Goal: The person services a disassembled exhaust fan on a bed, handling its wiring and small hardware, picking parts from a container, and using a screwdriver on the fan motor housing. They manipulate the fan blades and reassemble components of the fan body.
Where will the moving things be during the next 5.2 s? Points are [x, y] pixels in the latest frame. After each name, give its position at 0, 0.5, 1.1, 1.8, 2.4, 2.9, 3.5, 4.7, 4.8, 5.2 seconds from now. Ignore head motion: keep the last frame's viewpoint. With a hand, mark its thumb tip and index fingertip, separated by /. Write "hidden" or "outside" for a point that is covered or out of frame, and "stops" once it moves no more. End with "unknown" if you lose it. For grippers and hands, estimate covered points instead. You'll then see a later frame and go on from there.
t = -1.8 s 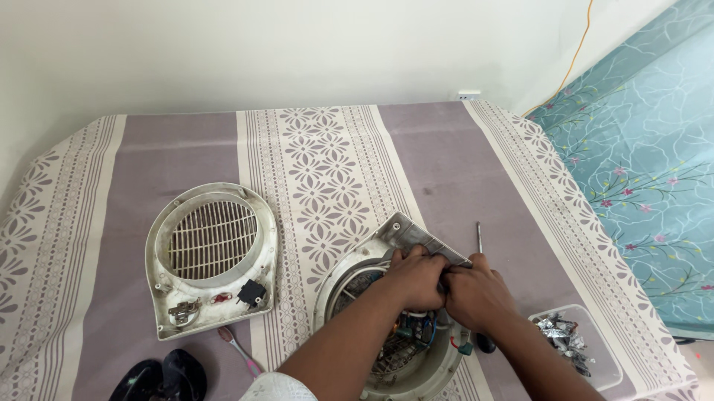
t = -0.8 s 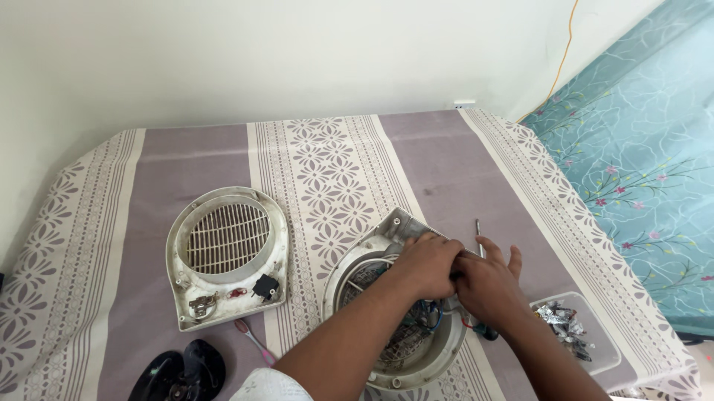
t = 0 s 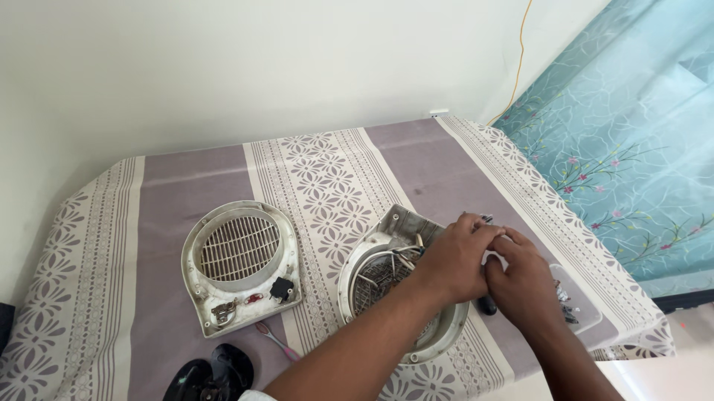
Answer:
crumpled foil scrap: [486, 222] [495, 242] [563, 324] [653, 299] [668, 274] [622, 277] hidden hidden hidden hidden
left hand: [486, 270]/[499, 230] [497, 306]/[511, 265] [573, 396]/[580, 355] [685, 362]/[680, 325] [703, 323]/[696, 291] [655, 315]/[652, 293] [601, 300]/[596, 288] [683, 266]/[661, 257] [677, 265]/[657, 257] [649, 224]/[639, 228]
right hand: [494, 257]/[484, 239] [505, 286]/[493, 270] [572, 368]/[553, 349] [658, 338]/[635, 326] [674, 306]/[654, 297] [629, 306]/[611, 300] [585, 300]/[570, 297] [664, 273]/[635, 258] [657, 272]/[629, 258] [632, 247]/[612, 233]

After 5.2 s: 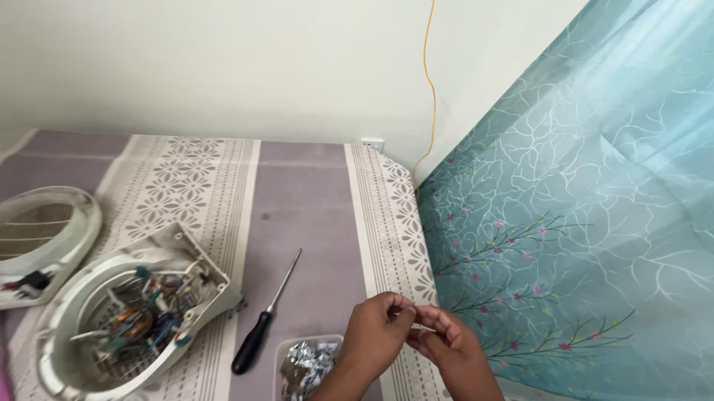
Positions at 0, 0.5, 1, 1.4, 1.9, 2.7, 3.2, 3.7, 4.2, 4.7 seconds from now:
white fan housing with motor and wires: [134, 317] [134, 317] [134, 317] [134, 317] [134, 317] [134, 317] [146, 289] [144, 289] [181, 251] [208, 226]
left hand: [409, 311]/[409, 314] [335, 265]/[338, 266] [279, 280]/[284, 276] [195, 316]/[202, 314] [188, 329]/[201, 325] [129, 308]/[111, 303] [87, 331]/[52, 337] [84, 334]/[52, 345] [127, 290]/[108, 295] [168, 271]/[156, 270]
right hand: [426, 336]/[416, 313] [359, 286]/[349, 273] [303, 279]/[294, 280] [230, 288]/[226, 297] [209, 304]/[211, 316] [219, 238]/[210, 233] [206, 243]/[206, 231] [211, 250]/[201, 240] [248, 221]/[237, 213] [273, 197]/[265, 190]

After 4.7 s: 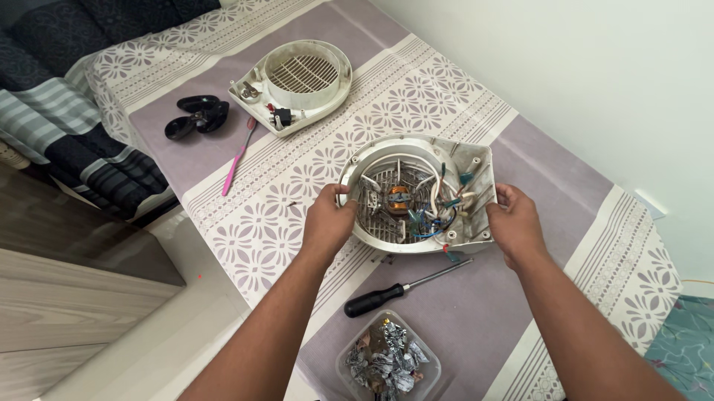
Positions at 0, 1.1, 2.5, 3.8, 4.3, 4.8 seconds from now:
black-handled screwdriver: [404, 288] [405, 288] [405, 274] [425, 258] [438, 200] [493, 148]
left hand: [354, 204]/[345, 191] [377, 284]/[381, 269] [385, 286]/[387, 271] [420, 247]/[415, 224] [433, 177]/[431, 146] [386, 186]/[388, 175]
right hand: [488, 204]/[485, 188] [479, 262]/[474, 252] [484, 262]/[482, 263] [415, 272]/[422, 236] [431, 211]/[446, 164] [495, 144]/[553, 95]

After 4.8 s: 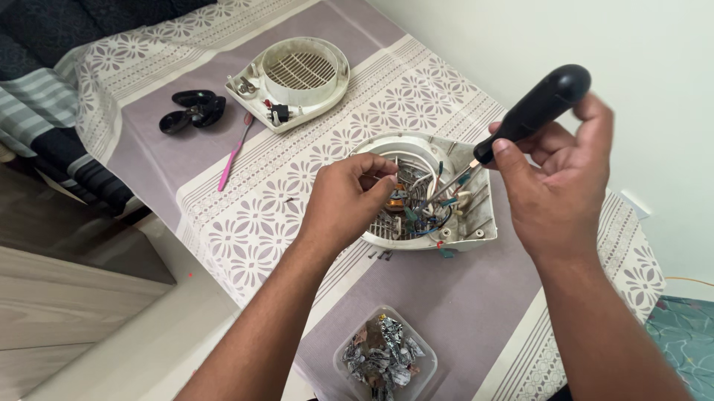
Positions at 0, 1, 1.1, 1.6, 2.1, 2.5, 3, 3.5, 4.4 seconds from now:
black-handled screwdriver: [496, 145] [455, 146] [453, 150] [458, 154] [453, 160] [453, 160] [442, 165] [436, 167] [435, 162]
left hand: [390, 181]/[392, 171] [370, 202]/[375, 192] [373, 206]/[378, 196] [381, 211]/[384, 202] [381, 212]/[385, 204] [381, 212]/[386, 205] [380, 214]/[383, 207] [380, 218]/[383, 212] [374, 220]/[378, 212]
right hand: [500, 141]/[557, 93] [462, 157]/[518, 101] [462, 161]/[515, 106] [468, 171]/[514, 122] [459, 174]/[502, 128] [461, 173]/[506, 128] [448, 172]/[480, 123] [442, 167]/[464, 134] [447, 147]/[454, 123]

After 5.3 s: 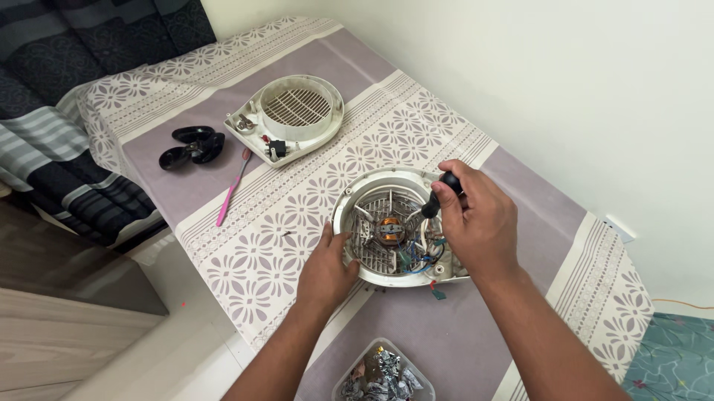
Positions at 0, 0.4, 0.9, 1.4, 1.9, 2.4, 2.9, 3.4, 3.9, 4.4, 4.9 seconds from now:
black-handled screwdriver: [432, 207] [432, 209] [432, 210] [430, 211] [438, 210] [438, 210] [437, 209] [443, 210] [439, 204] [440, 215] [426, 224]
left hand: [354, 265]/[346, 232] [355, 263]/[347, 231] [354, 263]/[349, 232] [351, 263]/[348, 233] [348, 263]/[344, 233] [347, 263]/[346, 235] [347, 260]/[348, 236] [343, 257]/[345, 234] [340, 258]/[342, 232] [341, 253]/[338, 225] [302, 321]/[301, 285]
right hand: [434, 182]/[443, 165] [431, 182]/[441, 167] [435, 185]/[443, 170] [437, 187]/[436, 169] [439, 177]/[449, 167] [439, 182]/[445, 172] [453, 180]/[459, 171] [465, 184]/[475, 177] [456, 176]/[465, 168] [459, 184]/[469, 176] [440, 195]/[453, 186]

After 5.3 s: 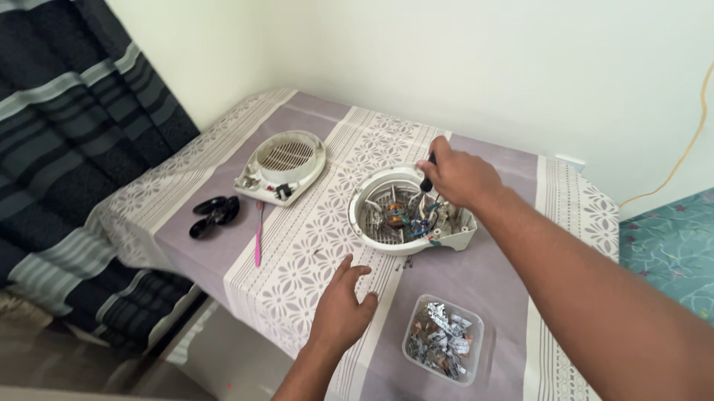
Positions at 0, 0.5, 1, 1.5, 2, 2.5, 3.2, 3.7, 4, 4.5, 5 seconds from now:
white fan housing with motor and wires: [408, 212] [404, 212] [402, 216] [395, 212] [392, 212] [394, 212] [393, 216] [393, 216] [395, 215] stops
black-handled screwdriver: [426, 185] [427, 184] [417, 193] [411, 201] [402, 203] [399, 200] [398, 202] [395, 192] [394, 188] [391, 185] [398, 190]
left hand: [372, 298]/[366, 270] [367, 252]/[366, 225] [356, 265]/[368, 242] [339, 278]/[347, 254] [307, 290]/[319, 265] [324, 256]/[339, 236] [318, 266]/[338, 254] [326, 275]/[342, 264] [330, 278]/[345, 264] [328, 258]/[340, 246] [347, 266]/[365, 255]
right hand: [424, 162]/[438, 154] [435, 160]/[450, 163] [426, 170]/[447, 179] [417, 182]/[439, 187] [406, 186]/[428, 187] [405, 187]/[423, 188] [403, 200]/[419, 196] [401, 190]/[412, 183] [400, 187]/[410, 178] [399, 188]/[399, 175] [397, 179]/[414, 176]

